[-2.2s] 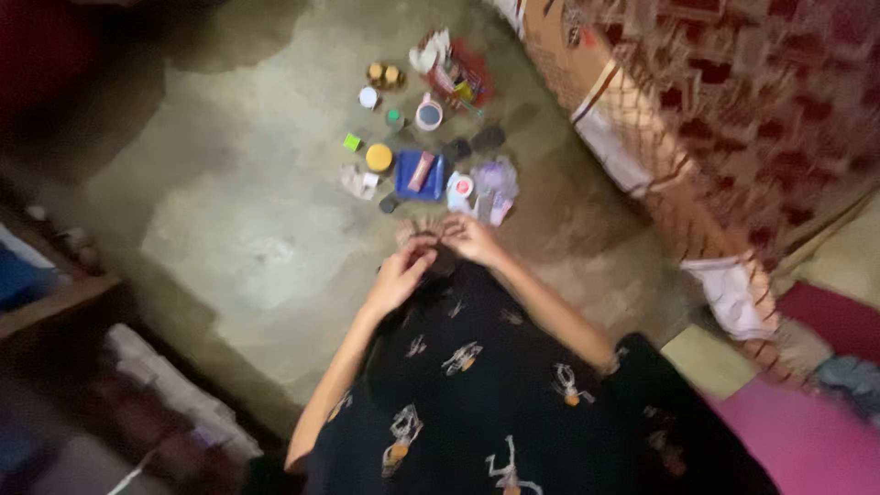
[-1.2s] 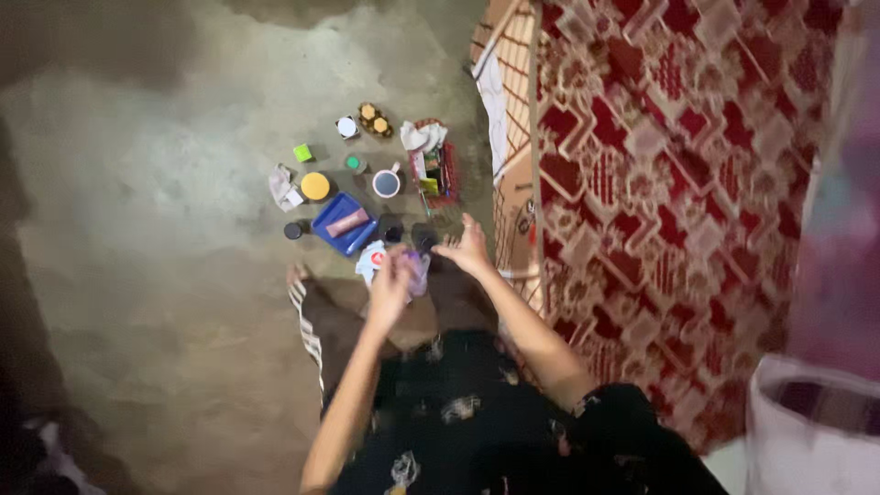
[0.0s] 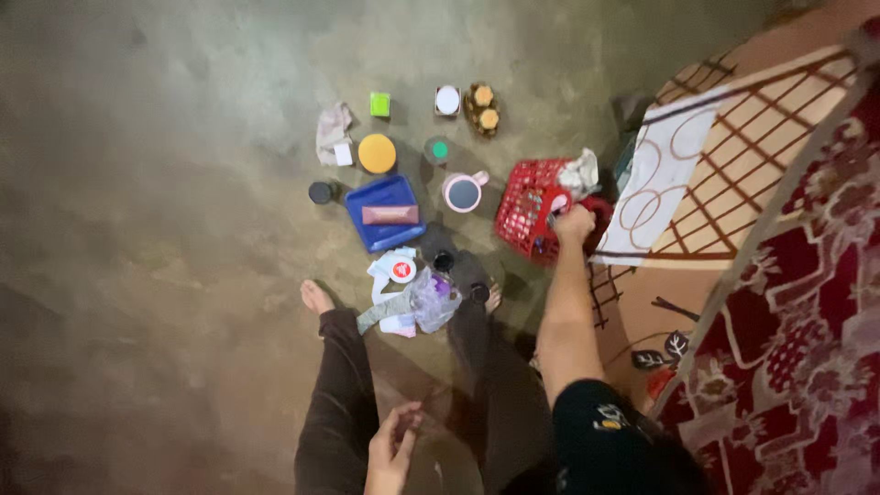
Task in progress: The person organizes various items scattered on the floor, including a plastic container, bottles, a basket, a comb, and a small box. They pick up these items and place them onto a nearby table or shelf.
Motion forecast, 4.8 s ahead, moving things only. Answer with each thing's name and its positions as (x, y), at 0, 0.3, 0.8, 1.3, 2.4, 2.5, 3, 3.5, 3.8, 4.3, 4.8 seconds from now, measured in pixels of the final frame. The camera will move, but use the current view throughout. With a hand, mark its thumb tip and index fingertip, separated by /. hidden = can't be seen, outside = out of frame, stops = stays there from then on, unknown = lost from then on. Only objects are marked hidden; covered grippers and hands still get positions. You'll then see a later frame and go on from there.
red plastic basket of toiletries: (547, 209) (532, 209) (555, 212) (457, 355) outside outside outside outside outside outside outside
left hand: (409, 427)/(414, 410) (415, 431)/(417, 416) (437, 444)/(442, 417) (413, 458)/(375, 388) outside outside outside outside outside outside outside
right hand: (560, 207)/(566, 211) (508, 213)/(517, 208) (566, 218)/(569, 216) (459, 420)/(471, 346) outside outside outside outside outside outside outside

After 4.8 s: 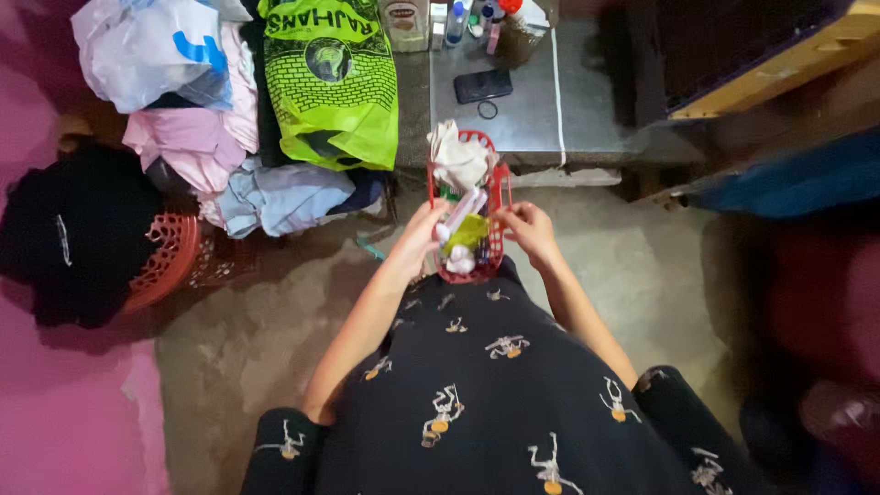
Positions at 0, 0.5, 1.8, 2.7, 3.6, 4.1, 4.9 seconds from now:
red plastic basket of toiletries: (465, 206) (450, 124) (429, 87) (476, 88) stops
left hand: (442, 198)/(447, 194) (426, 105)/(432, 109) (409, 93)/(406, 84) (441, 117)/(431, 110) (337, 329)/(342, 324) (385, 315)/(388, 310) (381, 316)/(381, 311)
right hand: (502, 206)/(500, 209) (485, 114)/(481, 122) (472, 74)/(473, 80) (490, 76)/(509, 65) (374, 280)/(380, 277) (392, 273)/(392, 262) (391, 272)/(395, 246)

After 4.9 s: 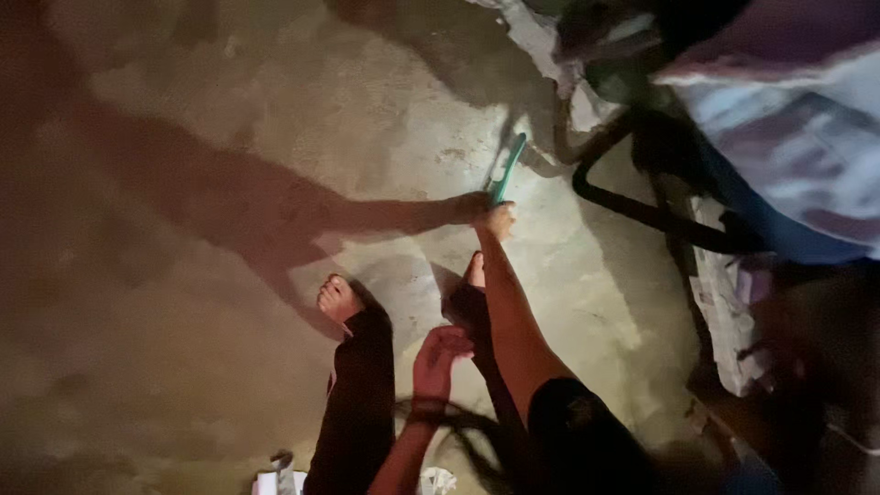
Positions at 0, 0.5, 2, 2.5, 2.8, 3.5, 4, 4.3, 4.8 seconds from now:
teal comb: (507, 170) (516, 405) outside outside outside outside outside stops
left hand: (452, 341)/(459, 331) (492, 422)/(457, 386) unknown
right hand: (471, 218)/(516, 200) (593, 421)/(571, 422) unknown

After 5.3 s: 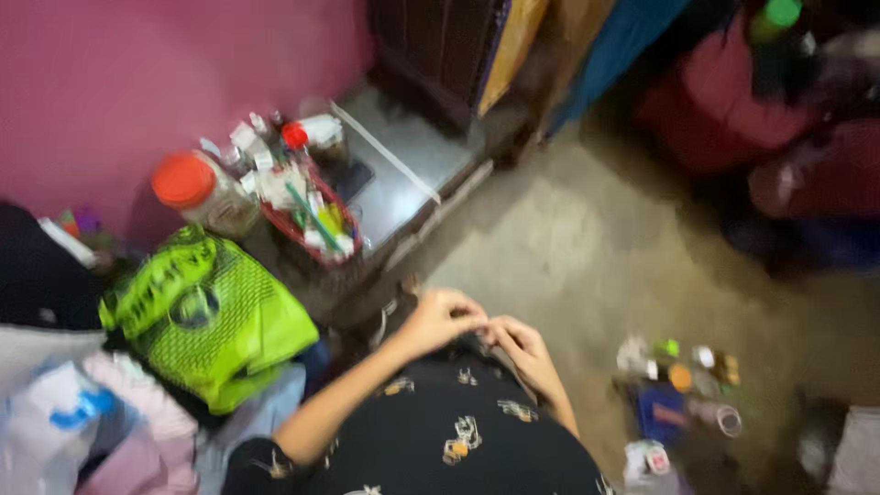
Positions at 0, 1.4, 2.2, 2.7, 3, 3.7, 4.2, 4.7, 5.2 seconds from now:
left hand: (481, 320)/(480, 316) (576, 164)/(574, 170) (763, 211)/(759, 211) outside outside (824, 241)/(815, 242) (741, 251)/(747, 240) (721, 249)/(720, 247) (729, 247)/(733, 246)
right hand: (495, 329)/(487, 335) (595, 151)/(591, 164) (766, 220)/(765, 221) outside outside (862, 241)/(856, 240) (763, 267)/(760, 264) (731, 277)/(731, 276) (738, 259)/(740, 256)

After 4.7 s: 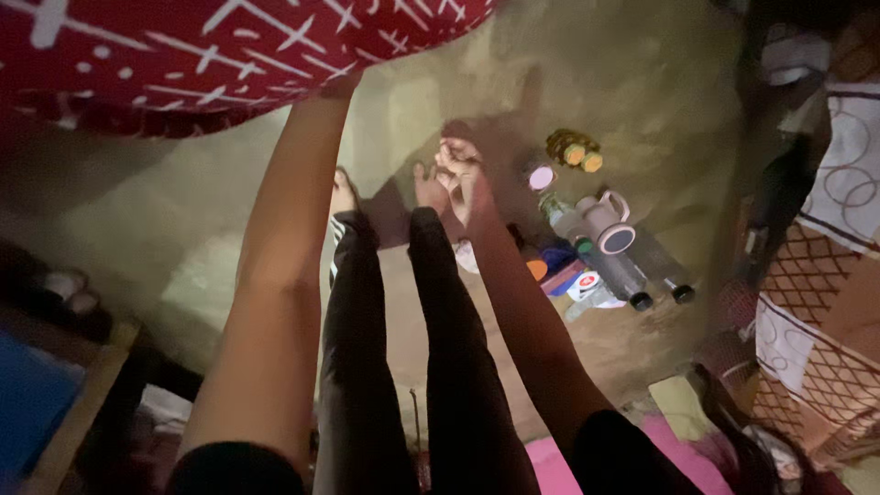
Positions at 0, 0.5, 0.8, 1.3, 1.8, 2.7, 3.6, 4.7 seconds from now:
checkered tray with two wooden-lidded pots: (575, 151) (575, 151) (575, 151) (575, 151) (575, 151) (551, 152) (639, 325) outside
small jar with white lid: (540, 177) (540, 177) (540, 177) (540, 177) (540, 177) (518, 178) (579, 386) outside
dark round dustbin: hidden (380, 115) (380, 115) (355, 49) hidden hidden hidden hidden
left hand: (374, 77)/(370, 55) (374, 156)/(375, 133) (376, 152)/(366, 146) (363, 107)/(388, 107) (389, 144)/(383, 129) (528, 151)/(542, 127) (609, 304)/(619, 278) outside
right hand: (444, 156)/(443, 145) (412, 105)/(408, 89) (423, 101)/(426, 93) (427, 135)/(429, 102) (493, 261)/(499, 251) (500, 182)/(529, 178) (566, 380)/(590, 370) outside

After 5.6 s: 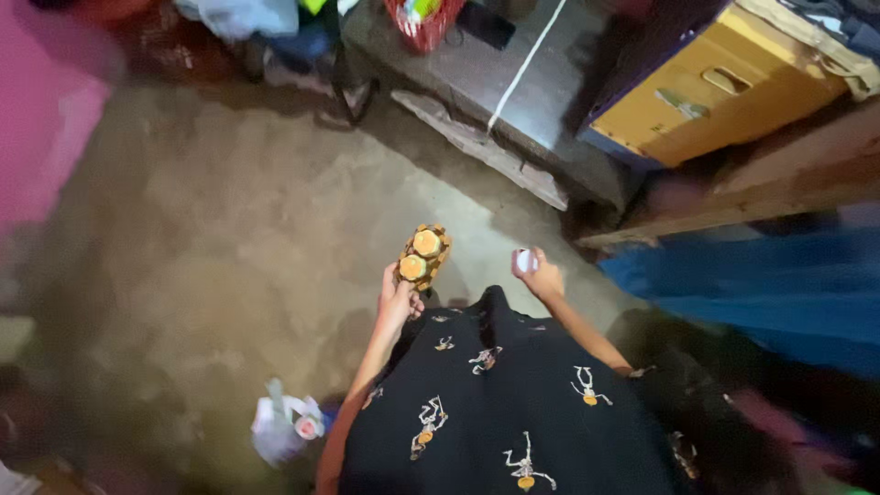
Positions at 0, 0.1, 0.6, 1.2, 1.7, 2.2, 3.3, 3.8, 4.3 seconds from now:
checkered tray with two wooden-lidded pots: (422, 257) (408, 224) (427, 144) (505, 61) (500, 74) (499, 66) (440, 67) (410, 49) (418, 25)
small jar with white lid: (525, 261) (522, 244) (522, 161) (558, 34) (546, 14) (547, 12) (426, 17) outside outside
left hand: (409, 281)/(405, 264) (394, 249)/(391, 235) (407, 167)/(406, 154) (483, 89)/(481, 79) (482, 98)/(477, 91) (481, 91)/(476, 84) (424, 92)/(420, 86) (391, 72)/(392, 66) (400, 46)/(403, 43)
right hand: (513, 266)/(534, 243) (508, 251)/(534, 229) (507, 167)/(536, 157) (544, 42)/(573, 35) (537, 34)/(556, 8) (532, 30)/(556, 8) (429, 38)/(430, 23) outside outside

